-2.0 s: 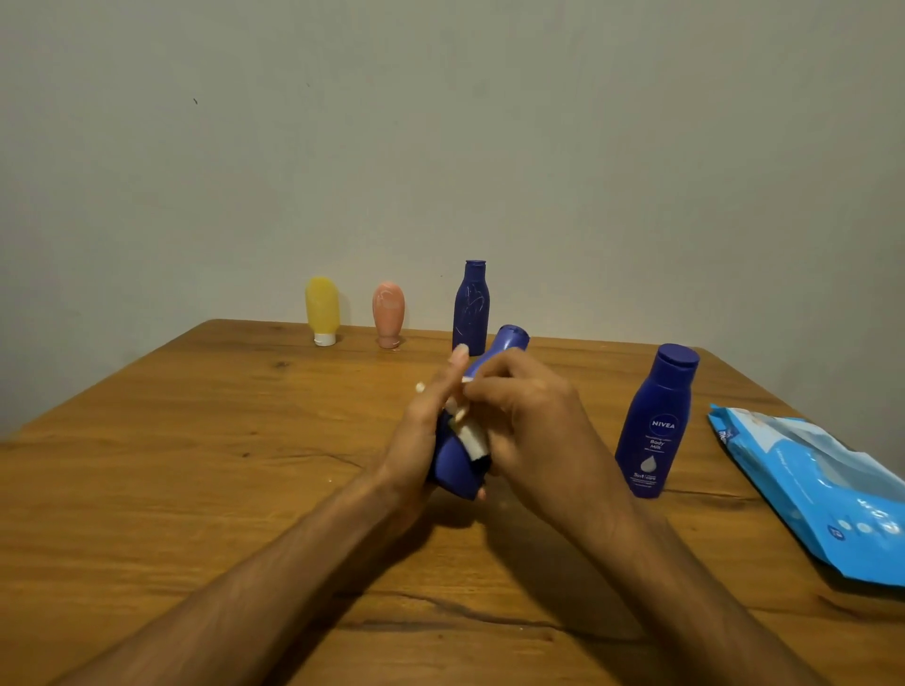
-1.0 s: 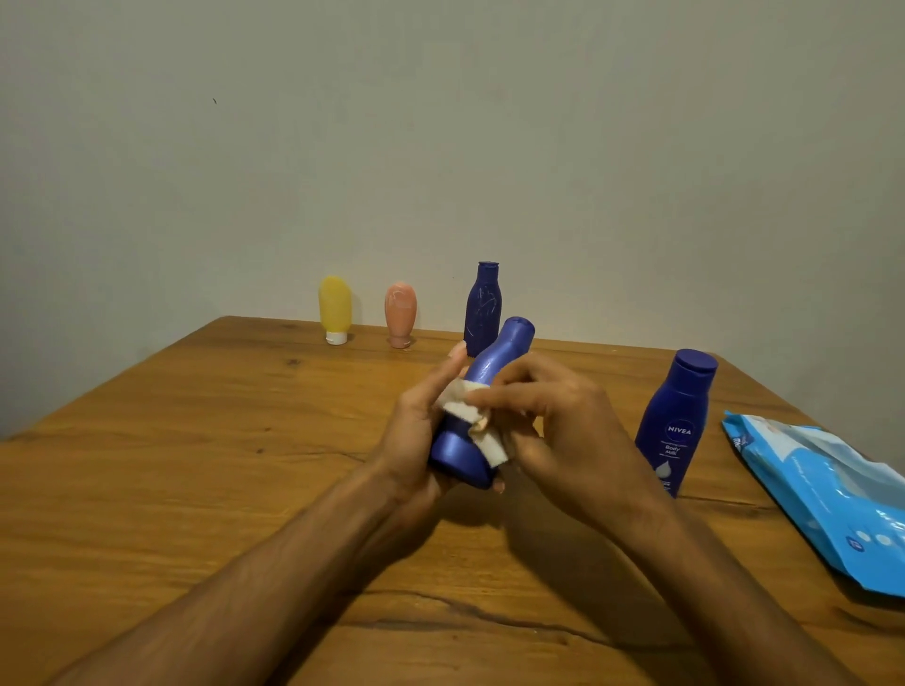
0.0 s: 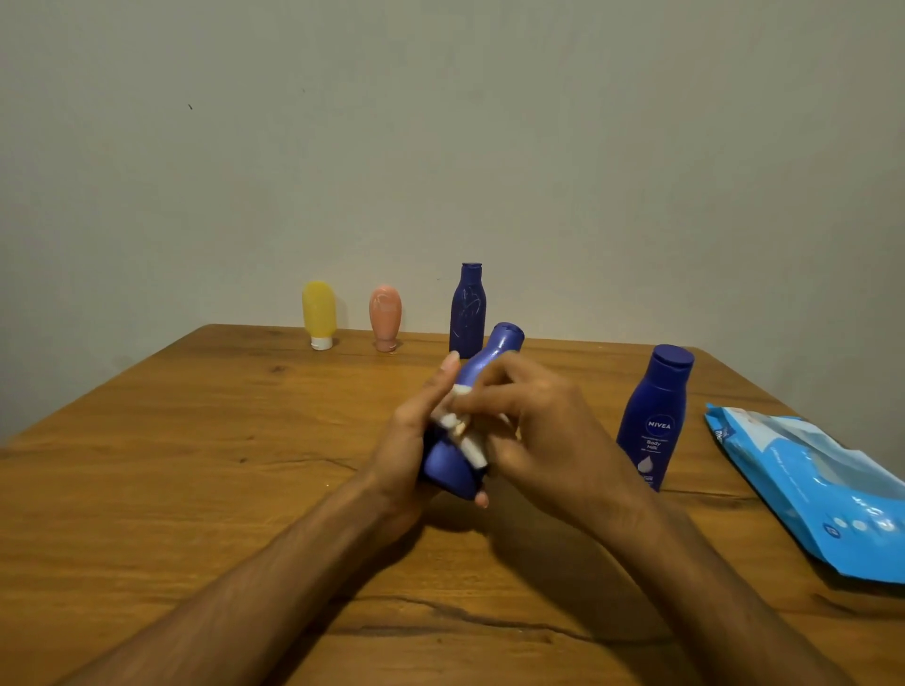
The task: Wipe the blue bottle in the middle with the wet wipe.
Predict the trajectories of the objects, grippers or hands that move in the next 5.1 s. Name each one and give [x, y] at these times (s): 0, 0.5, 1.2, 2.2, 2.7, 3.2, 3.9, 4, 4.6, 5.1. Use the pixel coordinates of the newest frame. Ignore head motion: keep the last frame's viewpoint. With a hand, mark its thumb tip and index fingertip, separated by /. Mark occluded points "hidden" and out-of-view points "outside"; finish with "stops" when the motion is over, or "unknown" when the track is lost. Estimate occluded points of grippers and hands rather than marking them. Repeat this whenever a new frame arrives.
blue bottle with white back label: [471, 413] [476, 421] [457, 400] [436, 400] [439, 395] [441, 391] [441, 388] [439, 391] [457, 399] [455, 405]
white wet wipe: [461, 427] [508, 367] [487, 403] [443, 449] [441, 464] [468, 442] [435, 424] [456, 397] [510, 373] [462, 371]
left hand: [465, 361]/[510, 399] [448, 353]/[511, 392] [451, 379]/[465, 377] [455, 360]/[481, 386] unknown
right hand: [463, 426]/[442, 398] [518, 367]/[513, 334] [493, 392]/[478, 362] [450, 447]/[432, 424] [447, 450]/[425, 432] [475, 430]/[457, 409] [445, 424]/[436, 399] [459, 399]/[457, 373] [520, 341]/[522, 327] [465, 392]/[465, 353]

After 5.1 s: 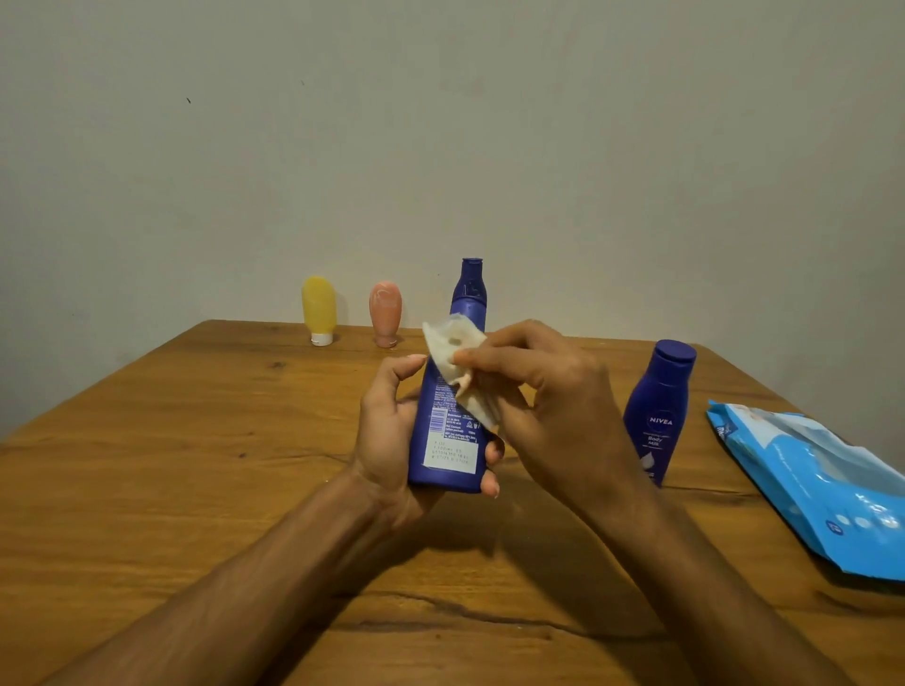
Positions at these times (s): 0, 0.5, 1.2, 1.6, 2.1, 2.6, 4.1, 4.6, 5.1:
blue bottle with white back label: [454, 400] [459, 404] [467, 417] [462, 412] [467, 434] [449, 402] hidden hidden [419, 393]
white wet wipe: [461, 366] [464, 360] [439, 374] [473, 363] [450, 383] [461, 385] hidden hidden [454, 380]
left hand: [440, 354]/[503, 392] [443, 354]/[504, 407] [442, 360]/[503, 408] [443, 349]/[512, 414] [439, 347]/[515, 409] [405, 332]/[498, 376] unknown
right hand: [464, 388]/[464, 348] [466, 372]/[473, 337] [459, 430]/[450, 383] [480, 366]/[486, 334] [464, 421]/[461, 383] [468, 397]/[463, 363] unknown

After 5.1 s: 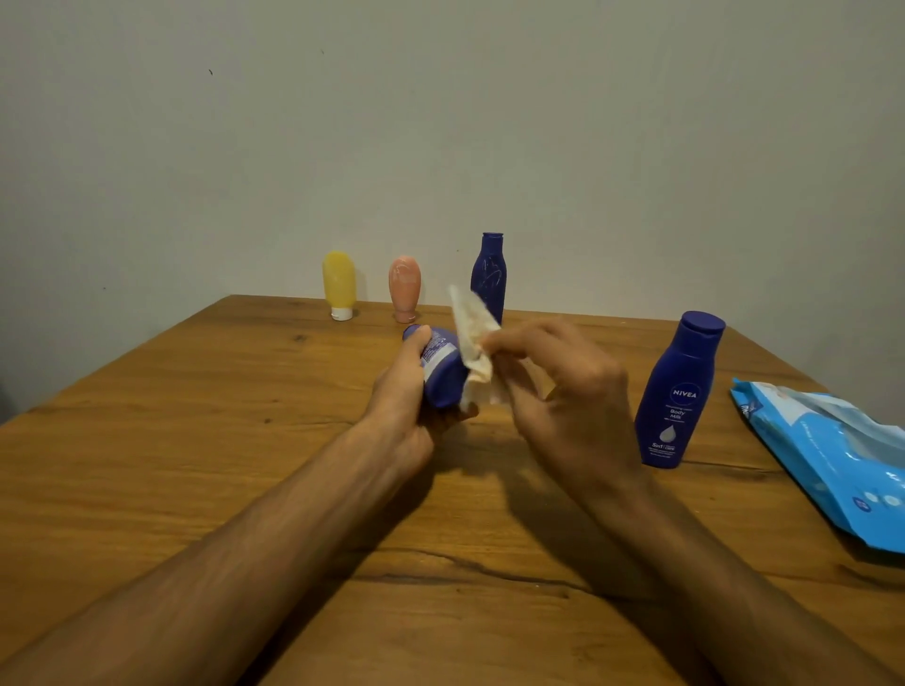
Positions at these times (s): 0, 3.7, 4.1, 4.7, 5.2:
blue bottle with white back label: [438, 364] hidden hidden [479, 399] [485, 355]
white wet wipe: [475, 347] [450, 420] [443, 418] [531, 338] [556, 307]
right hand: [491, 359]/[486, 336] [454, 429]/[438, 398] [450, 426]/[430, 406] [542, 352]/[536, 320] [567, 307]/[559, 275]

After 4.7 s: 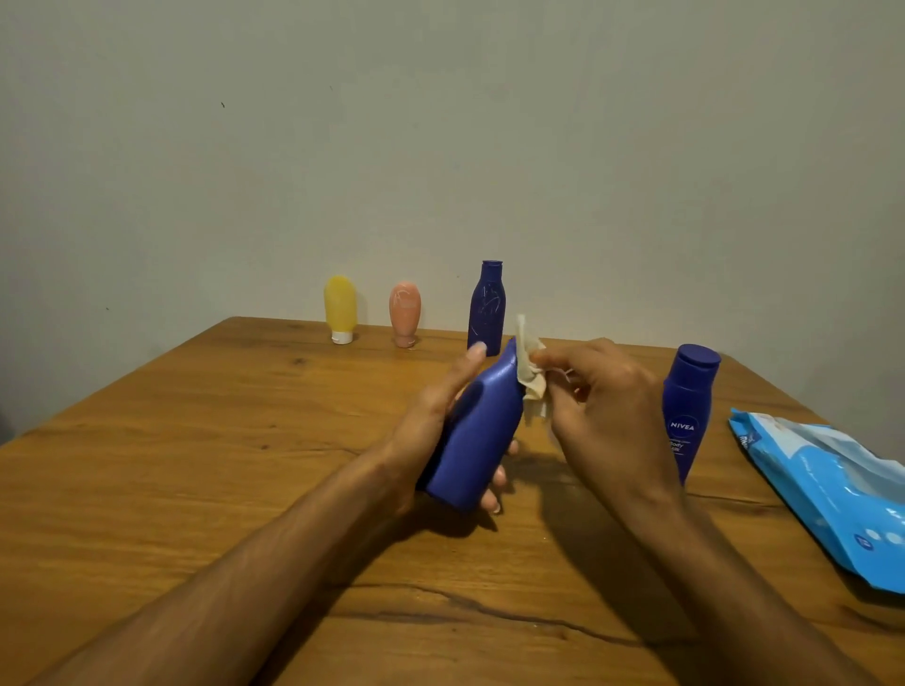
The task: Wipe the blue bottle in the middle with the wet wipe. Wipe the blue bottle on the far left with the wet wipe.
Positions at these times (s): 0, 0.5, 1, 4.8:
blue bottle with white back label: [478, 429] [489, 383] [447, 377] [516, 399]
blue bottle with white smears: [486, 308] [486, 308] [486, 308] [418, 328]
white wet wipe: [530, 368] [555, 339] [532, 373] [436, 322]
left hand: [493, 358]/[513, 415] [502, 412]/[502, 364] [463, 350]/[461, 346] [430, 351]/[440, 343]
right hand: [541, 382]/[535, 350] [566, 339]/[558, 308] [543, 361]/[533, 331] [454, 317]/[448, 298]

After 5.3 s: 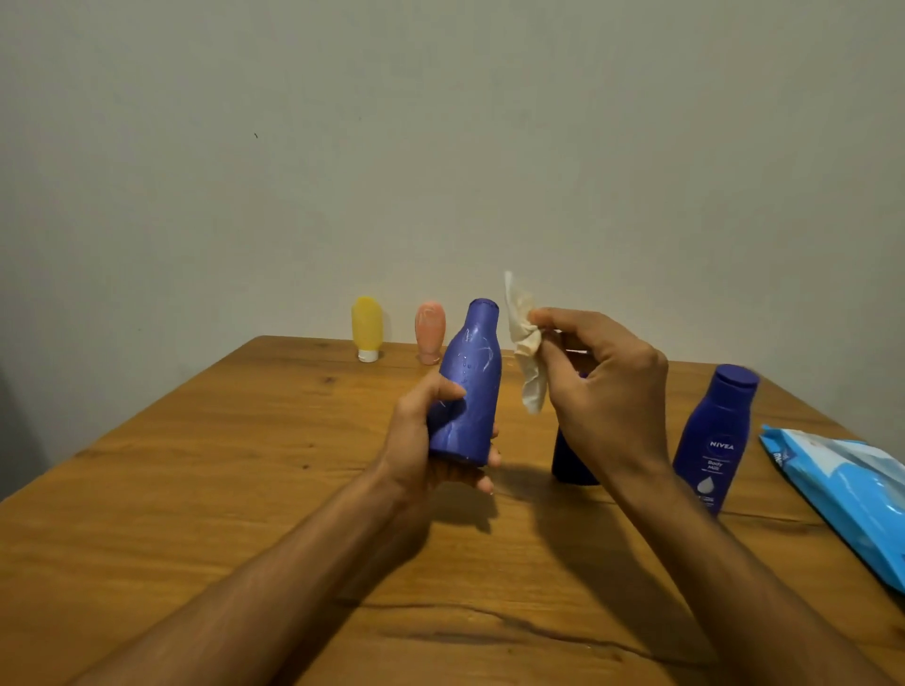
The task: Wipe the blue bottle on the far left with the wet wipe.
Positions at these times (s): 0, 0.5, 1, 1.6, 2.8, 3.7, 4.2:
blue bottle with white smears: [468, 386] [479, 405] [480, 410] [455, 391] [482, 412] [471, 398] [462, 385]
white wet wipe: [526, 341] [508, 328] [469, 350] [432, 452] [461, 376] [442, 372] [448, 388]
left hand: [475, 402]/[485, 396] [417, 337]/[521, 396] [413, 333]/[522, 393] [390, 334]/[477, 374] [425, 344]/[518, 383] [421, 335]/[493, 355] [401, 331]/[501, 369]
right hand: [539, 335]/[537, 302] [527, 332]/[516, 304] [484, 378]/[474, 352] [445, 462]/[412, 445] [480, 412]/[465, 376] [464, 418]/[450, 387] [477, 413]/[456, 383]

